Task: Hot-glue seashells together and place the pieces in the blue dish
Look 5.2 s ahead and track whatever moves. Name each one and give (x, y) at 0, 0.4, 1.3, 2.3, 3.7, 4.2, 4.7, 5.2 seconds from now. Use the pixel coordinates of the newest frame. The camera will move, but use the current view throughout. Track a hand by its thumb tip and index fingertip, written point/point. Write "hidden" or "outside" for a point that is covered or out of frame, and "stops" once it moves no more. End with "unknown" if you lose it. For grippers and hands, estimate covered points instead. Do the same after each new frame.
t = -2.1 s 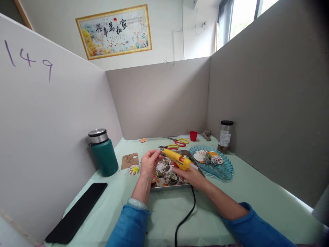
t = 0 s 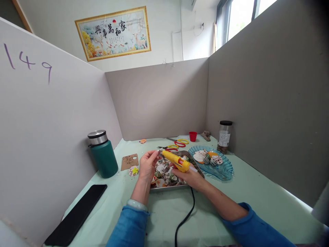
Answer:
yellow hot glue gun: (176, 161) (177, 161) (179, 158) (175, 161) (180, 156) (179, 171) (178, 171) (176, 171)
small white seashell: (159, 152) (160, 152) (158, 149) (159, 151) (158, 152) (154, 150) stops
green patterned seashell: (158, 174) (158, 174) (158, 174) (158, 174) (158, 174) (158, 174) (158, 174) (162, 161)
left hand: (158, 151)/(157, 152) (159, 152)/(157, 153) (158, 151)/(156, 152) (160, 152)/(158, 152) (158, 151)/(156, 152) (154, 150)/(151, 151) (150, 149)/(148, 149) (152, 150)/(150, 150)
right hand: (172, 171)/(170, 166) (172, 169)/(170, 165) (174, 166)/(172, 163) (171, 170)/(170, 166) (176, 164)/(174, 160) (184, 178)/(184, 171) (163, 173)/(158, 172) (166, 164)/(160, 161)

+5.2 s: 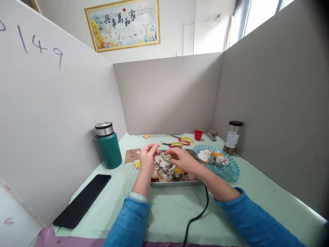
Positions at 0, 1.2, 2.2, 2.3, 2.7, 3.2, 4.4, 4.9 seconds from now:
small white seashell: (158, 145) (169, 150) hidden hidden hidden hidden hidden hidden
green patterned seashell: (167, 157) (174, 150) stops
left hand: (158, 145)/(156, 145) (168, 150)/(169, 150) (170, 152)/(172, 151) (170, 152)/(172, 151) (171, 152)/(174, 151) (170, 153)/(174, 150) (175, 154)/(172, 147) (173, 153)/(173, 145)
right hand: (171, 160)/(165, 156) (174, 154)/(176, 149) (174, 154)/(177, 152) (175, 153)/(177, 152) (174, 154)/(177, 152) (175, 154)/(178, 151) (178, 150)/(179, 150) (180, 149)/(179, 150)

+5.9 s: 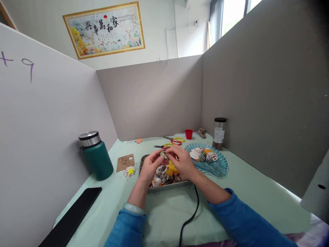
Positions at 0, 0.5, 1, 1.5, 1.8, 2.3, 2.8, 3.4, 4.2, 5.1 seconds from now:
left hand: (163, 157)/(165, 150) (163, 157)/(164, 149) (156, 151)/(159, 149) (161, 156)/(160, 147) (164, 157)/(161, 150) (162, 155)/(159, 152) (165, 156)/(161, 154) (164, 155)/(164, 152) (164, 156)/(163, 152) (163, 157)/(164, 157)
right hand: (168, 154)/(165, 154) (169, 154)/(166, 155) (176, 148)/(174, 152) (166, 157)/(167, 156) (168, 156)/(166, 157) (166, 157)/(165, 154) (167, 155)/(164, 148) (170, 156)/(167, 150) (169, 158)/(164, 151) (170, 153)/(166, 151)

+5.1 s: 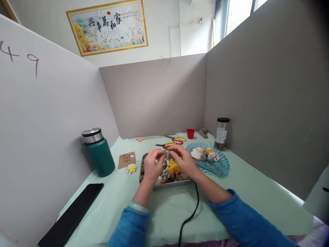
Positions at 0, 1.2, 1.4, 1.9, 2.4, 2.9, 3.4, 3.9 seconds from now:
left hand: (165, 155)/(166, 156) (163, 154)/(164, 155) (162, 155)/(164, 156) (163, 155)/(165, 157) (164, 154)/(163, 155) (169, 157)/(166, 151) (168, 158)/(163, 153) (170, 161)/(165, 153)
right hand: (172, 152)/(168, 150) (171, 153)/(168, 152) (170, 153)/(168, 153) (172, 153)/(169, 153) (172, 151)/(169, 151) (172, 151)/(169, 150) (171, 155)/(169, 155) (173, 155)/(171, 157)

